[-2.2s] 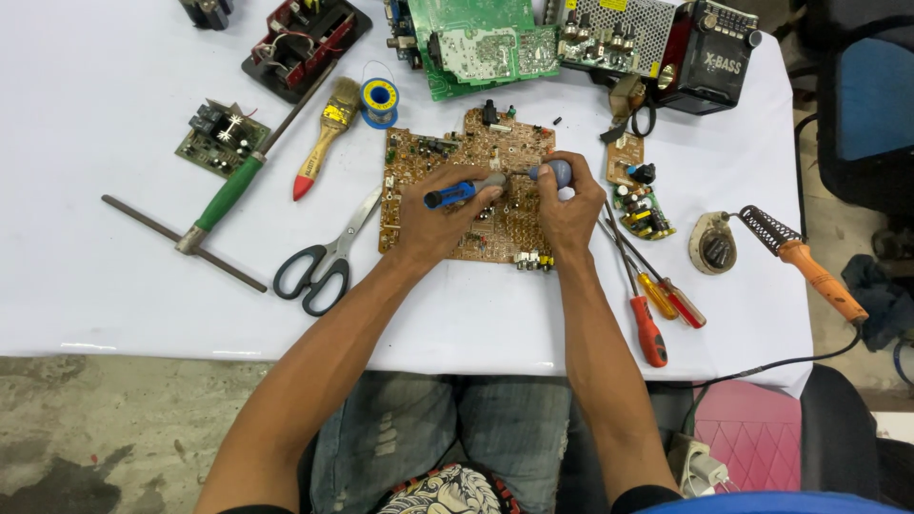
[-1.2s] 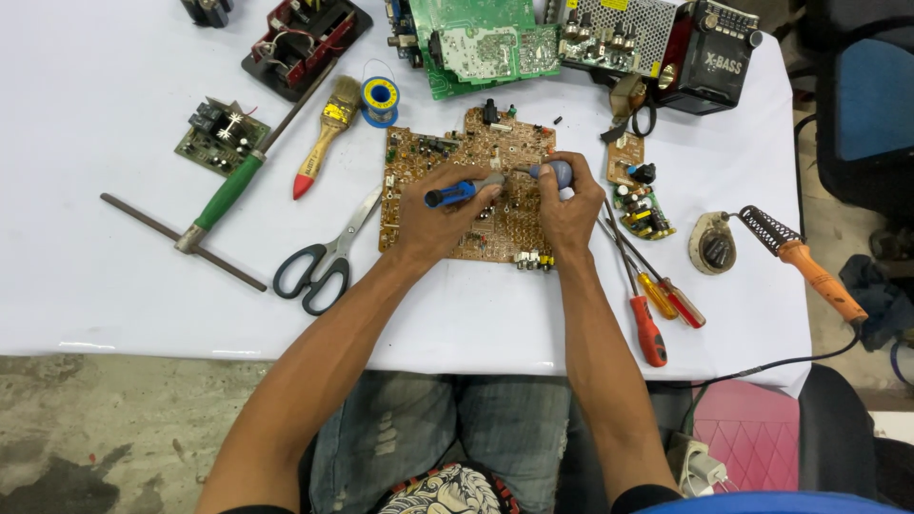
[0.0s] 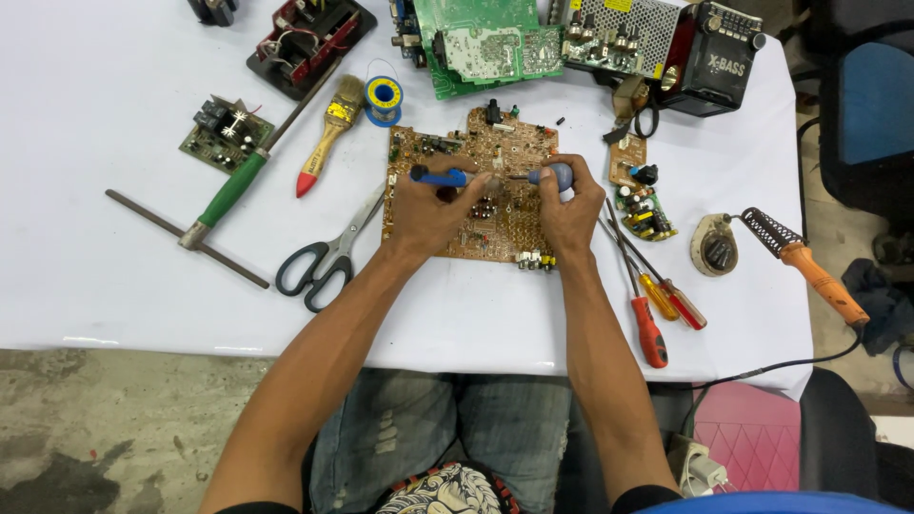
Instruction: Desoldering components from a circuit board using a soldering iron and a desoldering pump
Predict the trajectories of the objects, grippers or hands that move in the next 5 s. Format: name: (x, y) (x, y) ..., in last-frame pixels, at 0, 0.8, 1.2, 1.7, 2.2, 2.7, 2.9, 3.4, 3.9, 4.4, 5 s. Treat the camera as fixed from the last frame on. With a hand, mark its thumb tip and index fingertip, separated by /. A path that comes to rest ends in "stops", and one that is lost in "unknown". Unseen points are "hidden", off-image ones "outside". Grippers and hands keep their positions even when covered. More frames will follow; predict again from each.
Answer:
right hand: (544, 171)/(541, 164) (541, 172)/(538, 164) (539, 171)/(536, 164) (542, 172)/(538, 169) (535, 184)/(530, 182) (528, 183)/(527, 179) (531, 183)/(528, 181) (540, 175)/(537, 169) (540, 171)/(538, 165) (543, 168)/(542, 162) (542, 164)/(544, 156)

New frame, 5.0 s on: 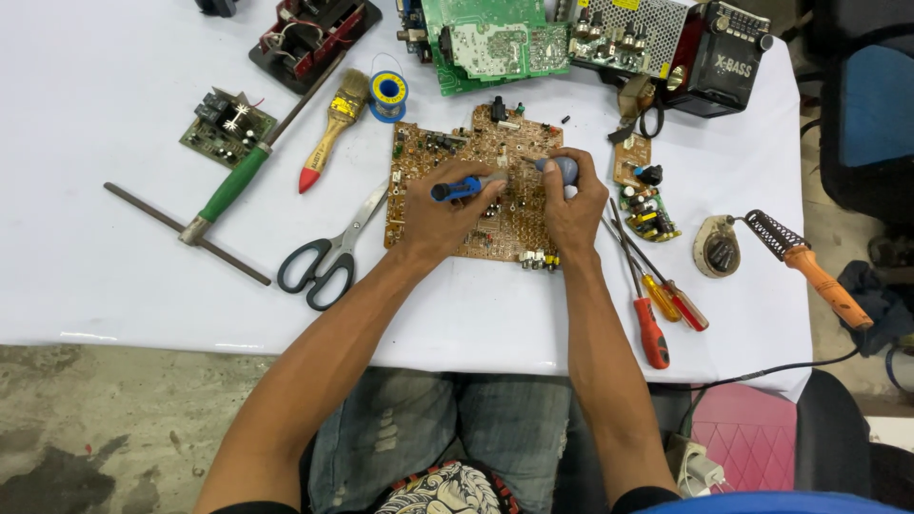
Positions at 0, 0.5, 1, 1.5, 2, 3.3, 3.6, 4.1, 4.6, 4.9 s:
blue desoldering pump: (466, 187) (468, 189) (469, 189) (469, 190) (462, 178) (477, 194) (477, 193) (477, 193) (476, 193) (455, 169)
blue-grey handled soldering iron: (557, 168) (568, 171) (574, 177) (578, 177) (556, 180) (566, 190) (561, 196) (571, 195) (575, 194) (570, 184)
left hand: (502, 182)/(493, 171) (504, 185)/(497, 172) (504, 186)/(496, 174) (503, 185)/(496, 173) (498, 182)/(488, 173) (514, 199)/(504, 193) (513, 202)/(503, 194) (511, 202)/(502, 194) (510, 203)/(501, 193) (485, 168)/(473, 163)
right hand: (548, 163)/(550, 155) (561, 163)/(560, 157) (567, 167)/(567, 168) (573, 166)/(572, 165) (548, 172)/(544, 168) (553, 185)/(547, 183) (549, 193)/(543, 191) (557, 190)/(554, 189) (560, 190)/(556, 186) (559, 181)/(554, 172)

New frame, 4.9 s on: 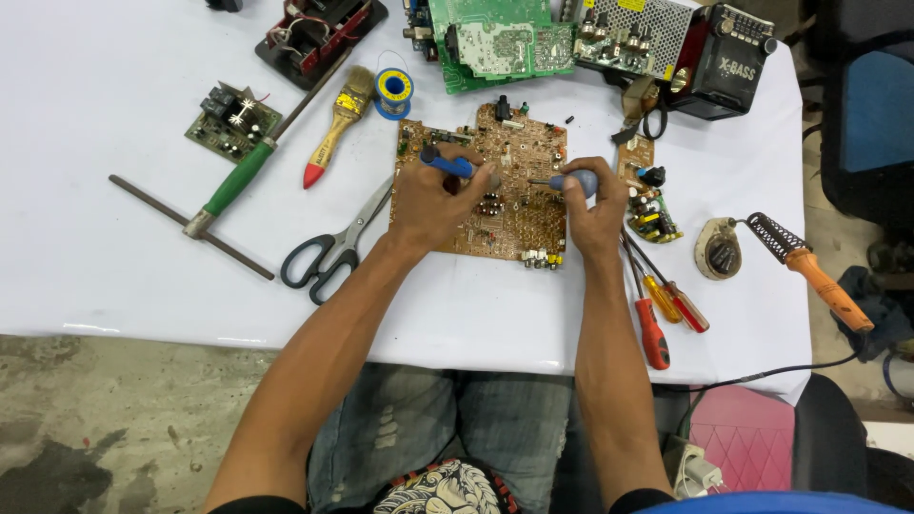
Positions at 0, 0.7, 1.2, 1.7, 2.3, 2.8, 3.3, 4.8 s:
blue-grey handled soldering iron: (573, 183) (545, 179) (547, 178) (550, 178) (555, 179) (555, 173) (558, 178) (540, 175)
left hand: (488, 166)/(477, 161) (492, 168)/(481, 163) (496, 171)/(482, 167) (502, 176)/(490, 171) (503, 175)/(493, 171) (503, 177)/(494, 169) (502, 179)/(495, 165) (489, 164)/(482, 156)
right hand: (563, 180)/(557, 171) (531, 180)/(532, 168) (539, 175)/(538, 167) (542, 173)/(542, 165) (546, 175)/(544, 167) (545, 173)/(547, 159) (544, 174)/(545, 165) (530, 177)/(534, 162)

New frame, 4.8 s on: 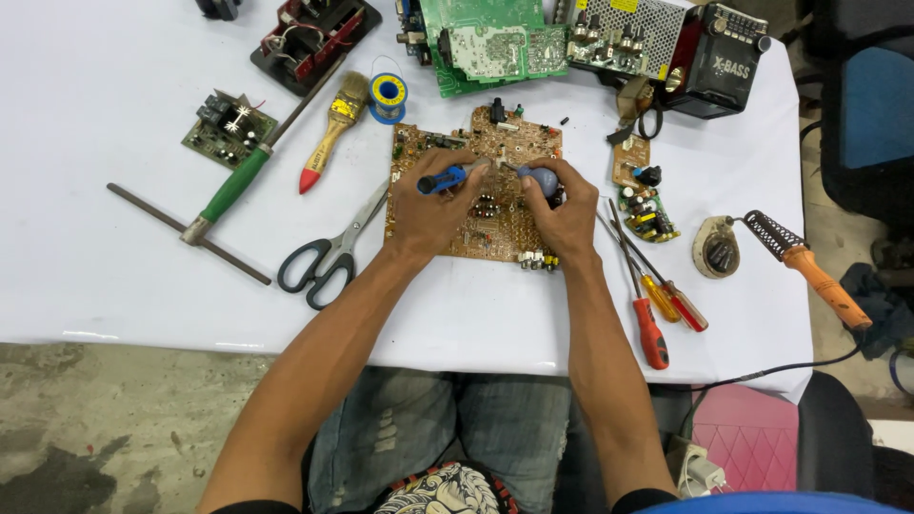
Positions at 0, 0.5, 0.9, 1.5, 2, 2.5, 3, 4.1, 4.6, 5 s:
blue desoldering pump: (450, 177) (451, 176) (450, 176) (446, 173) (450, 175) (448, 173) (438, 168) (439, 166) stops
blue-grey handled soldering iron: (536, 177) (529, 174) (527, 171) (527, 170) (522, 169) (524, 172) (531, 172) (523, 174) (505, 191) (510, 186)
left hand: (483, 167)/(476, 159) (481, 163)/(475, 155) (484, 168)/(474, 157) (478, 162)/(469, 153) (483, 165)/(474, 153) (480, 165)/(470, 155) (468, 151)/(462, 155) (468, 151)/(456, 158) (461, 149)/(449, 161) (460, 148)/(449, 160)
right hand: (525, 179)/(529, 164) (518, 179)/(529, 157) (519, 177)/(529, 154) (518, 179)/(529, 155) (512, 180)/(523, 150) (515, 182)/(526, 154) (520, 178)/(530, 154) (513, 180)/(522, 158) (493, 199)/(500, 175) (500, 195)/(507, 171)

